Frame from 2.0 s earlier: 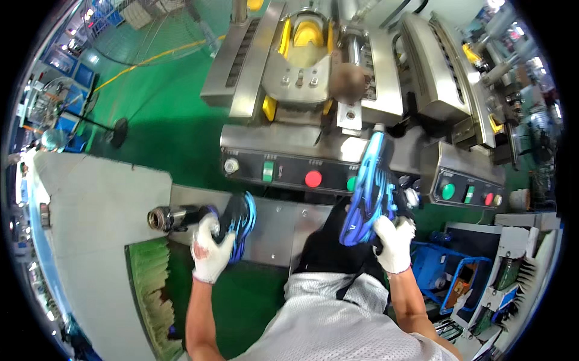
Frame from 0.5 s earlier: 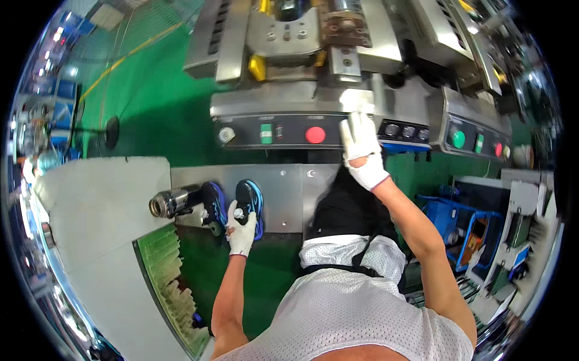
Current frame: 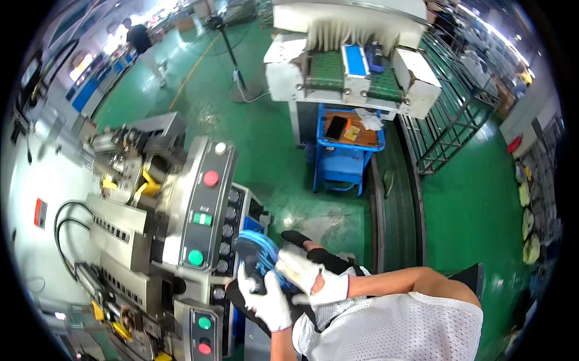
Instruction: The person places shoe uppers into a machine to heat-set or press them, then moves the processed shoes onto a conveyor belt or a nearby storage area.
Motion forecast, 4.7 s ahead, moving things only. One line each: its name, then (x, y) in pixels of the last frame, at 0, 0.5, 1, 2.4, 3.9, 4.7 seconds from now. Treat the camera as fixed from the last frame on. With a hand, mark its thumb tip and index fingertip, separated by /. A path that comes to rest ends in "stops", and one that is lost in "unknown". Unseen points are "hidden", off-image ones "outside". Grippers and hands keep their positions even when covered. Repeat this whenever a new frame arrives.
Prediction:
black and blue sneaker: (261, 260) (331, 64) hidden hidden hidden (329, 41)
black and blue sneaker: hidden hidden hidden outside (291, 222) (160, 170)
black and blue sneaker: hidden hidden hidden hidden (140, 185) (246, 284)
left hand: (271, 275)/(245, 263) (325, 251)/(314, 234) (293, 292)/(294, 297) outside (133, 181)/(129, 176) (251, 297)/(249, 291)
right hand: (295, 298)/(278, 261) (330, 59)/(344, 58) unknown

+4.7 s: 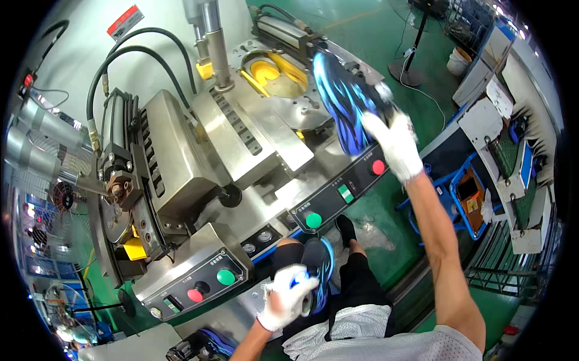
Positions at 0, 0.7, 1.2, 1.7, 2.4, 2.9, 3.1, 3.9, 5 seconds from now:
black and blue sneaker: (346, 101) (271, 79) (291, 78) (291, 78) hidden hidden hidden hidden hidden
black and blue sneaker: (316, 273) (299, 281) (305, 286) (474, 261) hidden hidden hidden hidden hidden
black and blue sneaker: hidden hidden hidden hidden hidden hidden hidden outside (264, 312)
left hand: (308, 288)/(313, 283) (301, 304)/(307, 296) (297, 293)/(306, 286) (448, 309)/(467, 305) (345, 302)/(346, 289) (252, 356)/(247, 353) outside outside (153, 250)/(134, 232)
right hand: (364, 117)/(368, 104) (277, 83)/(291, 71) (302, 237)/(311, 196) (426, 298)/(467, 273) (522, 202)/(527, 209) (379, 245)/(381, 227) (326, 281)/(315, 266) (222, 348)/(208, 334) (289, 323)/(288, 308)

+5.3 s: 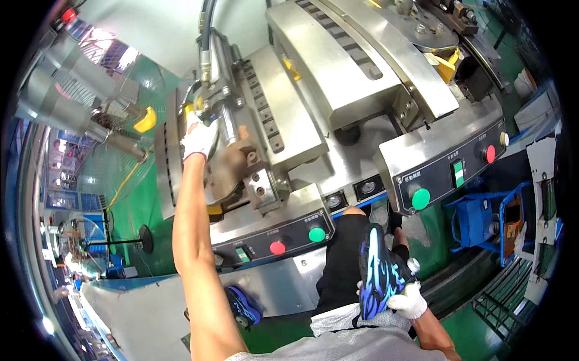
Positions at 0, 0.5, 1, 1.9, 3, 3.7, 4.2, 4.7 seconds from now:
black and blue sneaker: (201, 110) (164, 190) (260, 291) (262, 295) stops
black and blue sneaker: (381, 273) (353, 263) (235, 202) (173, 175) hidden hidden hidden hidden
black and blue sneaker: outside outside outside outside outside (275, 329) (267, 324) (421, 267)
left hand: (218, 118)/(193, 110) (152, 189)/(127, 180) (273, 299)/(253, 295) (278, 300)/(260, 294) outside (280, 333)/(264, 332) (283, 329)/(278, 330) (415, 183)/(426, 147)
right hand: (383, 301)/(377, 273) (375, 286)/(367, 249) (250, 220)/(258, 185) (210, 206)/(200, 172) (351, 266)/(320, 258) (319, 312)/(300, 300) (293, 333)/(283, 320) (423, 286)/(416, 261)

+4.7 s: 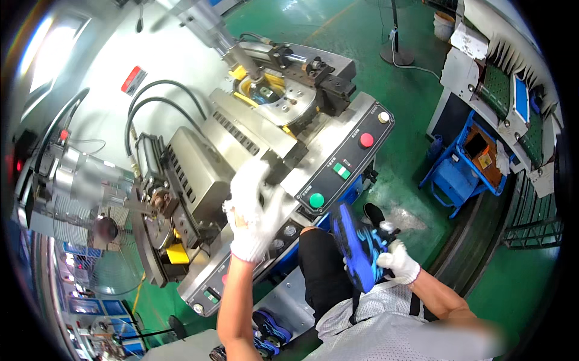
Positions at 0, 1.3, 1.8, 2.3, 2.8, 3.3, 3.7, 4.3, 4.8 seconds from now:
black and blue sneaker: (262, 345) (262, 345) (262, 345) (262, 345) (256, 331) (260, 328) stops
black and blue sneaker: (263, 93) (314, 244) (273, 308) (274, 299) stops
black and blue sneaker: (359, 245) (293, 95) (265, 84) hidden hidden hidden hidden hidden hidden
black and blue sneaker: hidden hidden hidden hidden hidden hidden outside outside (285, 324)
left hand: (278, 189)/(264, 166) (307, 267)/(311, 256) (279, 318)/(281, 311) (287, 311)/(281, 304) (269, 331)/(262, 338) outside outside outside (291, 326)/(274, 310)
right hand: (373, 260)/(363, 244) (299, 98)/(315, 87) (267, 100)/(272, 89) (333, 208)/(313, 185) (284, 307)/(275, 283) (282, 310)/(263, 300) (279, 308)/(265, 305) (277, 321)/(262, 310) (297, 329)/(278, 317)

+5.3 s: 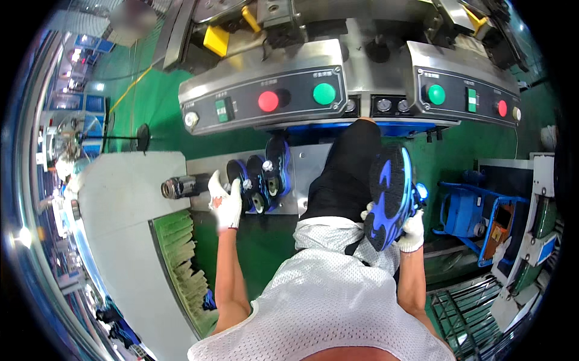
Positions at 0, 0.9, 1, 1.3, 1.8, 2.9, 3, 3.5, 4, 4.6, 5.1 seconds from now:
black and blue sneaker: hidden outside outside outside (254, 2) (202, 210) (211, 209) (224, 186) (228, 184) (219, 177) (223, 192)
black and blue sneaker: (392, 197) (373, 197) (372, 197) (373, 197) (388, 171) (355, 148) (346, 140) (245, 9) outside outside hidden
left hand: (236, 181)/(216, 171) (264, 199)/(241, 187) (265, 197)/(243, 185) (259, 182)/(239, 166) (248, 8)/outside (208, 213)/(192, 207) (216, 212)/(201, 208) (236, 197)/(220, 189) (237, 199)/(222, 191) (232, 185)/(214, 178) (224, 284)/(218, 287)
right hand: (405, 226)/(381, 191) (386, 223)/(368, 189) (385, 222)/(366, 189) (390, 225)/(368, 187) (397, 202)/(387, 167) (372, 174)/(372, 153) (359, 165)/(359, 144) (238, 5)/outside outside (343, 132)/(331, 97) (271, 198)/(246, 176)

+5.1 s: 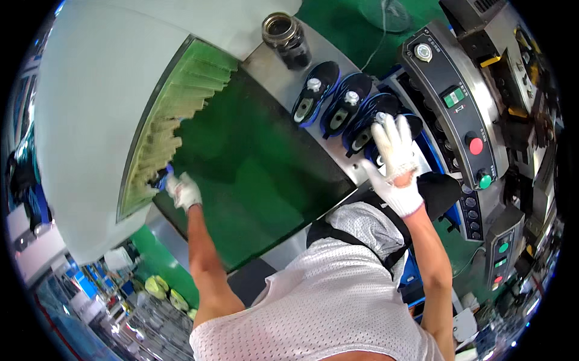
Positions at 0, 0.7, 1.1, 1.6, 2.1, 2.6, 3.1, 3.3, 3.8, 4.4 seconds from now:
black and blue sneaker: hidden hidden hidden hidden hidden (539, 190) (548, 213) hidden (462, 222) (462, 213)
black and blue sneaker: (163, 178) (164, 189) (225, 163) (323, 169) (440, 251) (434, 263) (430, 260) (450, 266) (545, 197) (549, 189)
left hand: (184, 173)/(172, 171) (153, 191)/(148, 193) (217, 170)/(210, 166) (323, 185)/(318, 174) (504, 238)/(524, 238) (543, 181)/(548, 171) unknown
right hand: (367, 163)/(377, 125) (346, 154)/(354, 117) (345, 147)/(353, 112) (332, 201)/(343, 169) (422, 265)/(420, 244) (415, 269)/(411, 270) (404, 263)/(413, 267) (429, 268)/(431, 271) (545, 203)/(542, 208) (538, 203)/(545, 210)

